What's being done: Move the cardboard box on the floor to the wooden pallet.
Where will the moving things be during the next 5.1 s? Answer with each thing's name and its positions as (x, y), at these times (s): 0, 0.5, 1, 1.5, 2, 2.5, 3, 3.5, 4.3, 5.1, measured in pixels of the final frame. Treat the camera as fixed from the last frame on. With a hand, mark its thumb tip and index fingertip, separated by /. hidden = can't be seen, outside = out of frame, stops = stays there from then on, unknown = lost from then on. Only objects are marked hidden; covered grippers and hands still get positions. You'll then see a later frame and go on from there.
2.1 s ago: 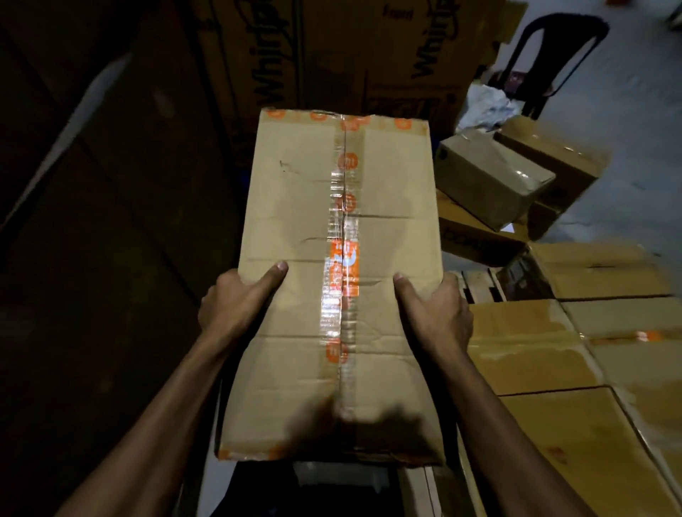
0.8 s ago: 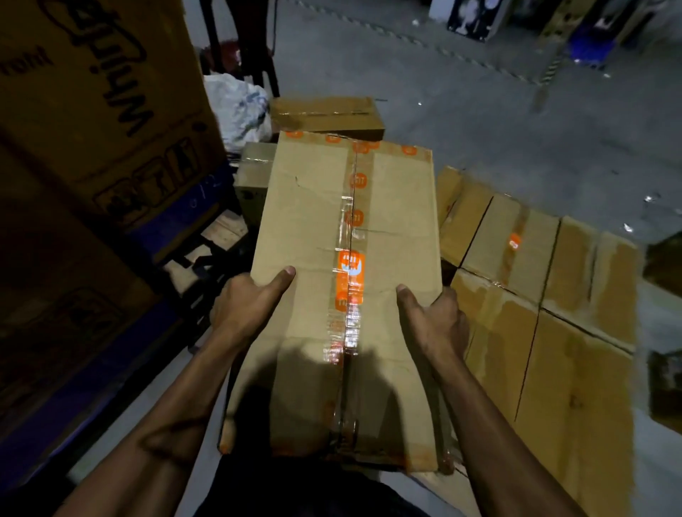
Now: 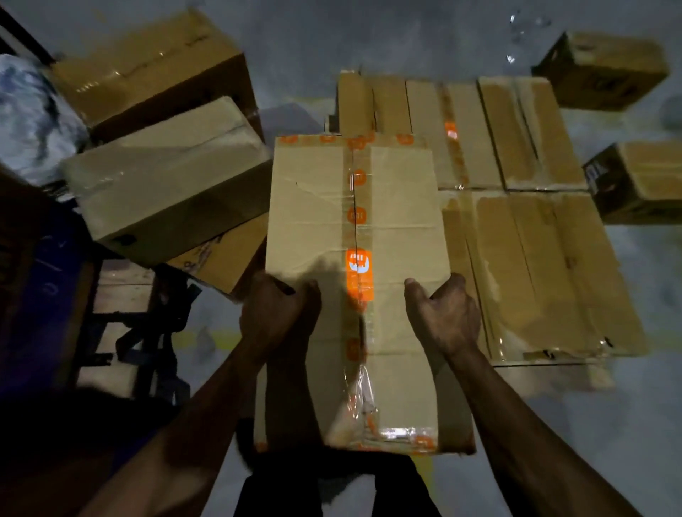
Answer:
cardboard box with orange-logo tape: (360, 290) (376, 286) (376, 281) stops
left hand: (313, 279)/(286, 277) (347, 271)/(324, 280) (359, 284)/(339, 274) (366, 302)/(337, 277) (372, 364)/(346, 323) (358, 357)/(347, 321) (362, 356)/(355, 324) (412, 383)/(395, 350) (679, 485)/(634, 433) outside
right hand: (414, 276)/(440, 287) (416, 281)/(434, 289) (411, 288)/(438, 275) (410, 314)/(424, 291) (413, 365)/(429, 324) (425, 358)/(430, 324) (423, 360)/(428, 328) (500, 420)/(517, 398) outside outside

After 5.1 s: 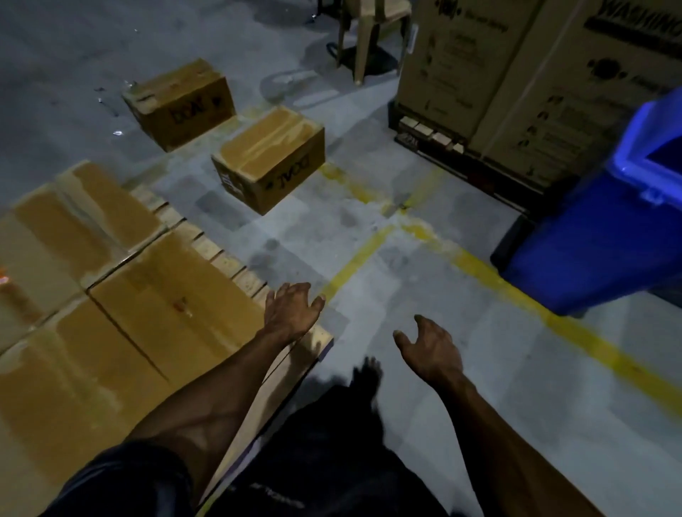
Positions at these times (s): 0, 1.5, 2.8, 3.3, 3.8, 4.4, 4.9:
cardboard box with yellowish tape: (269, 158) (269, 158) (269, 158) (269, 158) (268, 158) (273, 165) (280, 142)
left hand: (321, 297)/(306, 286) (306, 60)/(294, 71) (268, 59)/(271, 83) (265, 99)/(284, 116) (274, 143)/(296, 160) (281, 151)/(289, 156) (287, 121)/(305, 126)
right hand: (398, 329)/(420, 313) (337, 20)/(334, 26) (257, 31)/(242, 37) (239, 82)/(221, 88) (255, 129)/(242, 136) (263, 135)/(248, 138) (260, 108)/(246, 114)

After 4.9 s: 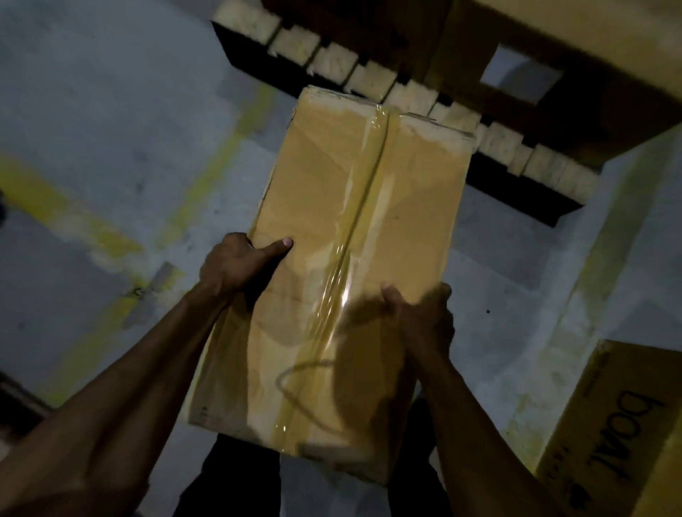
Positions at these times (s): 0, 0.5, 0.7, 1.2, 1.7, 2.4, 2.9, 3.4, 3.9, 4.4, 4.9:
cardboard box with yellowish tape: (339, 275) (64, 103) outside outside outside outside outside outside outside outside outside
left hand: (293, 232)/(260, 271) outside unknown
right hand: (385, 281)/(428, 282) outside unknown

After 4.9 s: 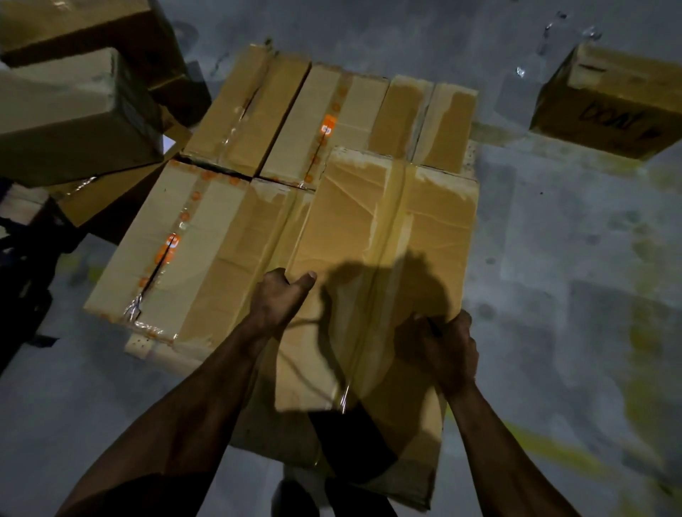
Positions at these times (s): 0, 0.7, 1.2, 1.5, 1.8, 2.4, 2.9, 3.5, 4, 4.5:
cardboard box with yellowish tape: (368, 298) (370, 289) (380, 276) (384, 271) (386, 262) (384, 272) (388, 268) (387, 269) (385, 274) (384, 278)
left hand: (313, 272)/(295, 287) (291, 366)/(279, 320) (261, 438)/(262, 365) (262, 421)/(264, 359) (266, 404)/(268, 346) (265, 413)/(266, 356) (272, 409)/(274, 351) (289, 362)/(280, 345) (281, 363)/(279, 349) (277, 369)/(273, 365)
right hand: (414, 315)/(444, 313) (393, 397)/(430, 367) (360, 478)/(416, 427) (369, 461)/(413, 423) (377, 444)/(415, 409) (375, 458)/(416, 422) (386, 449)/(423, 411) (388, 406)/(446, 392) (387, 400)/(438, 390) (389, 407)/(439, 400)

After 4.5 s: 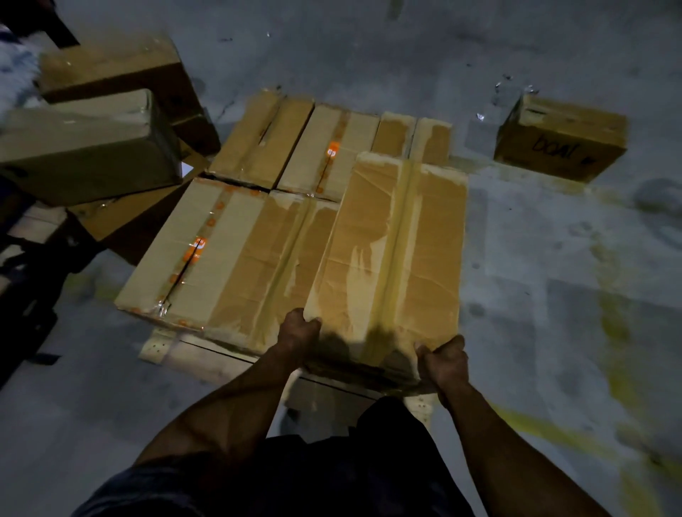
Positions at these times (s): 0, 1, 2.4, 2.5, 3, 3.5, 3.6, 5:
cardboard box with yellowish tape: (390, 269) (370, 254) stops
left hand: (320, 318)/(313, 320) (417, 404)/(411, 377) (579, 157)/(561, 162) (565, 141)/(548, 146) (529, 57)/(511, 68) (453, 7)/(441, 23) outside/(427, 9) outside
right hand: (416, 344)/(455, 339) (507, 461)/(540, 440) (681, 145)/(677, 140) (657, 121)/(654, 117) (583, 23)/(572, 24) outside outside outside

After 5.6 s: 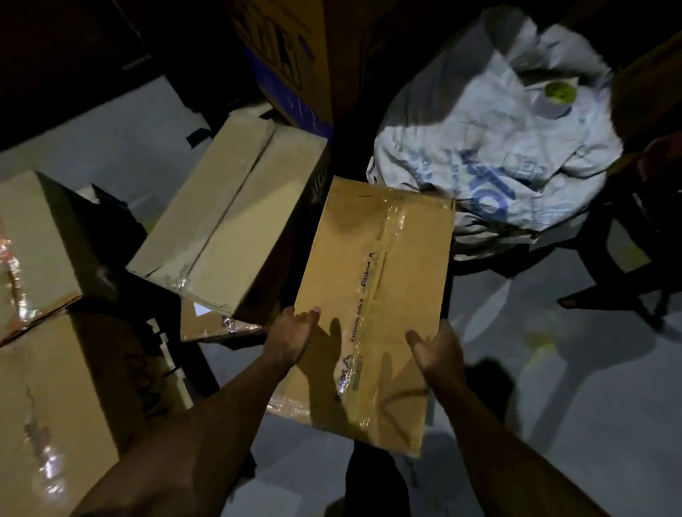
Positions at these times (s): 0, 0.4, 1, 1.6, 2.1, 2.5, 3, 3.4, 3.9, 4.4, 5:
cardboard box with Flipkart tape: (368, 314) (369, 315) (365, 333) outside outside outside hidden hidden hidden hidden outside
left hand: (316, 308)/(296, 311) (334, 297)/(314, 320) (323, 311)/(308, 330) outside unknown
right hand: (409, 329)/(432, 323) (399, 321)/(423, 322) (404, 322)/(421, 324) outside unknown

